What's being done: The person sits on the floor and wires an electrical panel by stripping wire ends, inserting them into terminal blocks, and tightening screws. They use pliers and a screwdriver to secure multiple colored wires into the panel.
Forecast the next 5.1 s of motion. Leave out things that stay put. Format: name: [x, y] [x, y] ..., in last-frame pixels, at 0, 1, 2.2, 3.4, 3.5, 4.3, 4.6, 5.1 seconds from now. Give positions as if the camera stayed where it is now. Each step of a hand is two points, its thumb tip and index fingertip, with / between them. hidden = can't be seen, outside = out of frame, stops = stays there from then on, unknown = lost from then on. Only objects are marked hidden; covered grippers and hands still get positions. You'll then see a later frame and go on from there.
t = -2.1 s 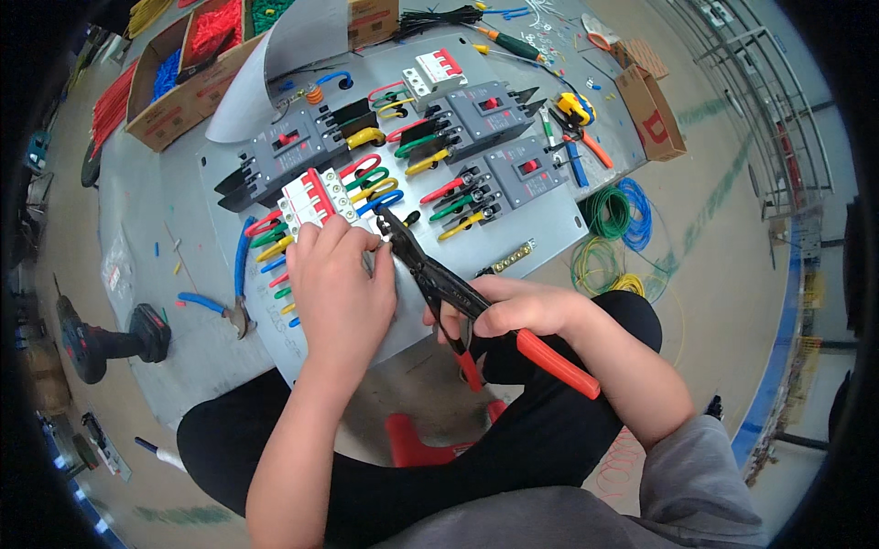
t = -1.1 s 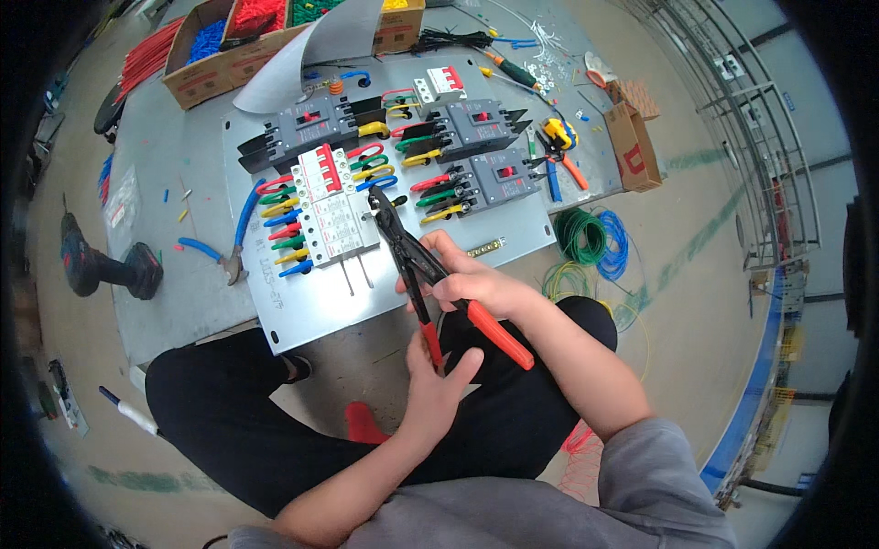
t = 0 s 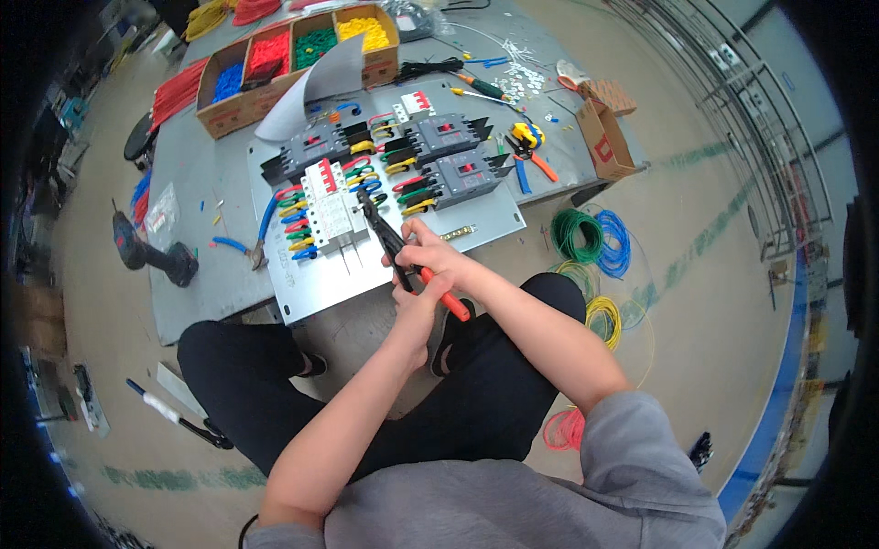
black crimping tool with red handles: [394, 250] [394, 252] [392, 257] [405, 251] [405, 251] [414, 249] [425, 248] [434, 249]
left hand: [448, 273]/[412, 283] [435, 279]/[411, 278] [433, 289]/[411, 280] [447, 283]/[448, 295] [450, 284]/[447, 293] [450, 294]/[438, 300] stops
right hand: [396, 256]/[402, 236] [430, 321]/[404, 299] [424, 320]/[412, 315] [427, 326]/[428, 317] [430, 326]/[428, 316] [431, 341]/[421, 321] [431, 310]/[429, 309] [442, 311]/[443, 309]

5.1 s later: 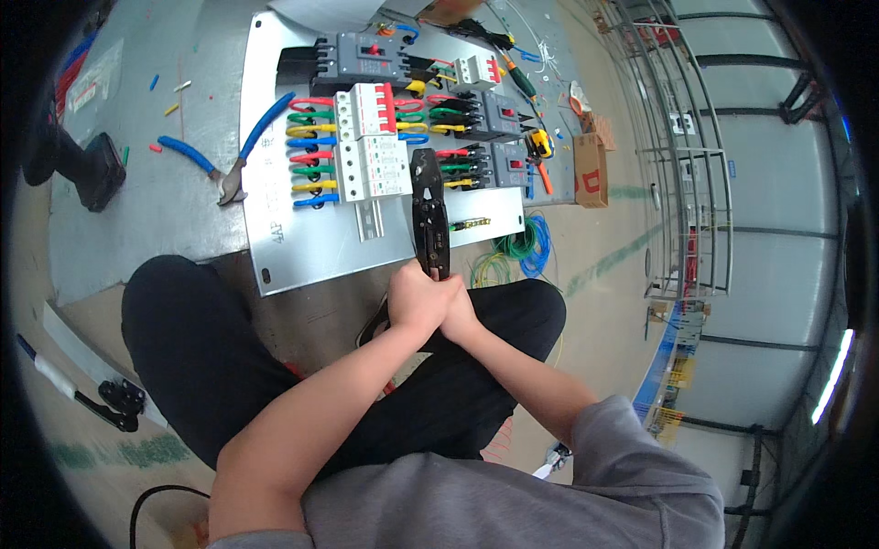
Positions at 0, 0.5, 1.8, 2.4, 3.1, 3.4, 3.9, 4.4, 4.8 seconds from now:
black crimping tool with red handles: [431, 222] [418, 214] [437, 211] [433, 208] [456, 216] [461, 219] [465, 212] [456, 214] [435, 221]
left hand: [453, 276]/[435, 279] [468, 268]/[420, 266] [410, 261]/[412, 285] [407, 261]/[405, 286] [405, 183]/[398, 171] [399, 171]/[391, 164] [396, 166]/[391, 156] [401, 168]/[398, 158] [402, 168]/[399, 158]
right hand: [421, 290]/[419, 288] [444, 292]/[445, 297] [513, 254]/[500, 270] [512, 257]/[503, 267] [511, 274]/[514, 278] [509, 272]/[507, 277] [518, 261]/[514, 266] [508, 272]/[512, 268] [472, 294]/[480, 283]

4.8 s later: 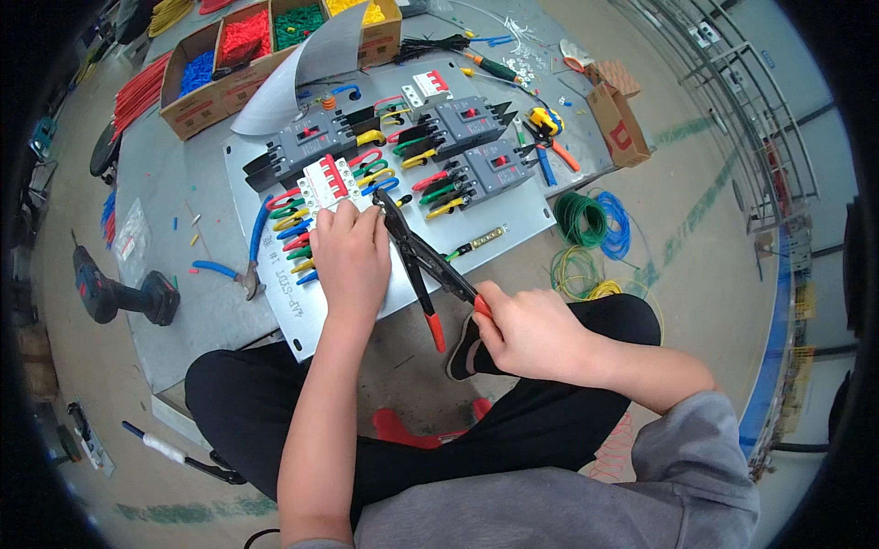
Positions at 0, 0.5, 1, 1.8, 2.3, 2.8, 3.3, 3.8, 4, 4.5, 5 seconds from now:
black crimping tool with red handles: [422, 258] [417, 256] [421, 253] [447, 250] [444, 252] [422, 259] [408, 258] [413, 261] [418, 257] [420, 246] [442, 223]
left hand: [380, 220]/[375, 212] [429, 321]/[389, 311] [454, 308]/[454, 334] [482, 301]/[482, 318] [469, 302]/[476, 312] [479, 289]/[460, 291] [457, 296]/[455, 303] [457, 284]/[456, 302] [427, 283]/[436, 306] [395, 310]/[400, 321] [440, 305]/[444, 312]
right hand: [482, 319]/[493, 304] [479, 320]/[488, 303] [476, 318]/[488, 309] [466, 328]/[483, 337] [476, 324]/[480, 322] [456, 325]/[446, 321] [447, 344]/[444, 339] [465, 336]/[469, 339] [492, 330]/[487, 335] [500, 291]/[514, 288] [512, 126]/[511, 158]

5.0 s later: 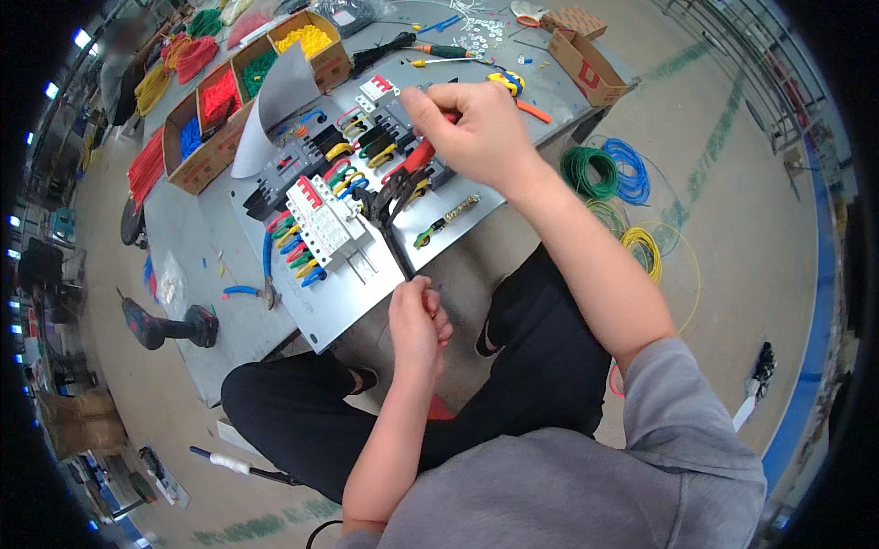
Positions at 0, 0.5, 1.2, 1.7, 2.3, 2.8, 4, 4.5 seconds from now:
black crimping tool with red handles: [389, 206] [393, 231] [399, 200] [446, 185] [536, 107] [513, 85] [467, 69] [467, 69]
left hand: [421, 279]/[428, 285] [439, 292]/[439, 294] [456, 289]/[463, 291] [355, 230]/[341, 211] [354, 215]/[347, 216] [345, 224]/[352, 217] [254, 305]/[252, 292] [238, 297]/[237, 288]
right hand: [399, 107]/[426, 132] [390, 186]/[403, 187] [432, 66]/[428, 114] [521, 36]/[504, 81] [644, 95]/[635, 116] [603, 66]/[594, 76] outside/[288, 506] outside

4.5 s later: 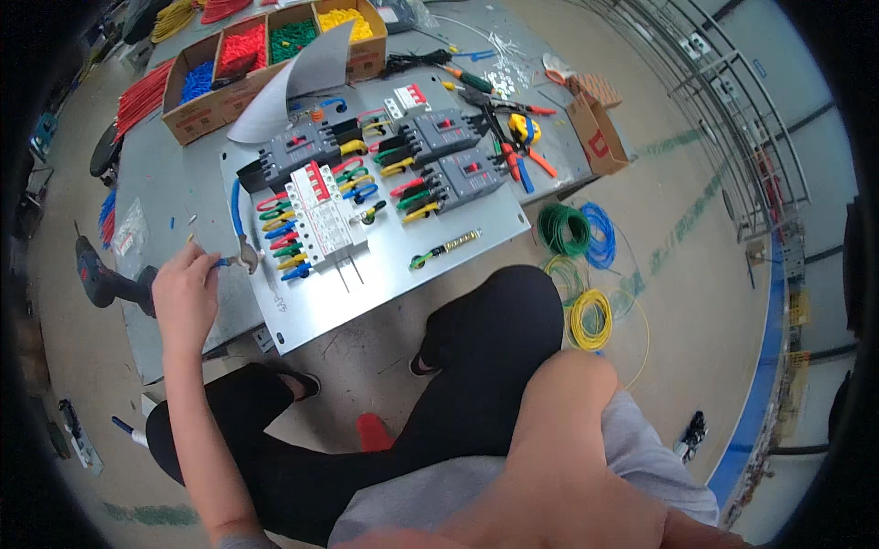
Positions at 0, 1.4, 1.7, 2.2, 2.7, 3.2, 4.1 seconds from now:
blue-handled cutting pliers: [242, 255] [413, 245] [414, 260] [383, 264] [381, 221] stops
short yellow-green wire with black sleeve: [371, 211] [371, 211] [371, 211] [377, 209] [391, 204] hidden hidden
left hand: [209, 271]/[211, 260] [352, 277]/[362, 254] [363, 201]/[356, 198] [381, 170]/[381, 184] [391, 163]/[394, 176] stops
right hand: outside [388, 262]/[379, 257] [403, 286]/[407, 292] [399, 317]/[381, 315] [400, 252]/[371, 265] [411, 250]/[373, 257] [387, 247]/[379, 267]

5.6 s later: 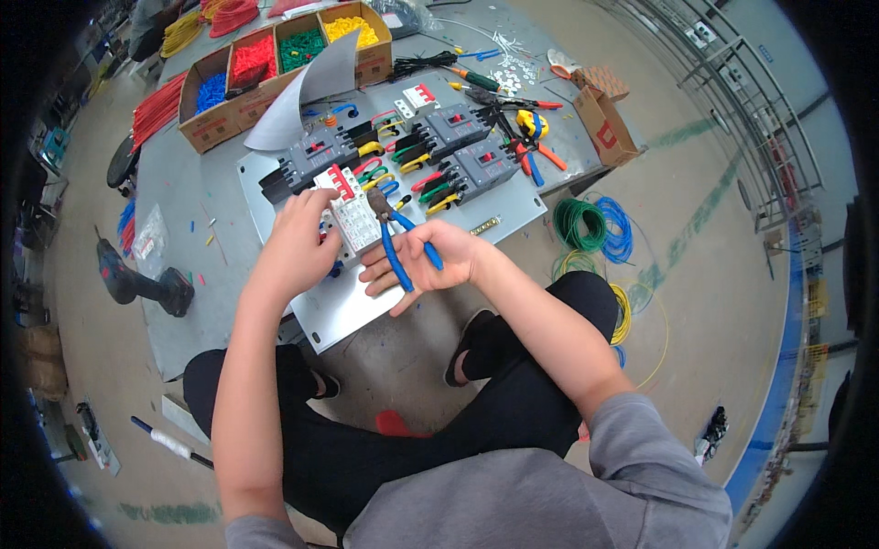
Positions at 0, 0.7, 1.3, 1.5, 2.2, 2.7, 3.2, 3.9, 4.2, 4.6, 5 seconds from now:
blue-handled cutting pliers: [389, 222] [391, 219] [353, 245] [290, 238] [232, 277] [241, 272] [248, 264] stops
short yellow-green wire with black sleeve: [401, 203] [401, 203] [401, 203] [401, 203] [407, 204] [406, 201] [391, 211] [387, 206] stops
left hand: [332, 228]/[335, 199] [382, 277]/[365, 298] [390, 254]/[384, 236] [323, 252]/[327, 263] [239, 300]/[221, 303] [247, 296]/[217, 284] [366, 251]/[369, 220] [372, 213]/[367, 210] [370, 215]/[365, 211] [364, 216]/[362, 209] [362, 219]/[357, 211]
right hand: [410, 251]/[363, 261] [402, 217]/[412, 231] [375, 274]/[357, 254] [382, 255]/[376, 254] [387, 221]/[404, 219] [393, 218]/[410, 217] [387, 214]/[394, 217] [407, 201]/[393, 202] [396, 213]/[382, 204] [389, 213]/[378, 210] [388, 214]/[384, 208]

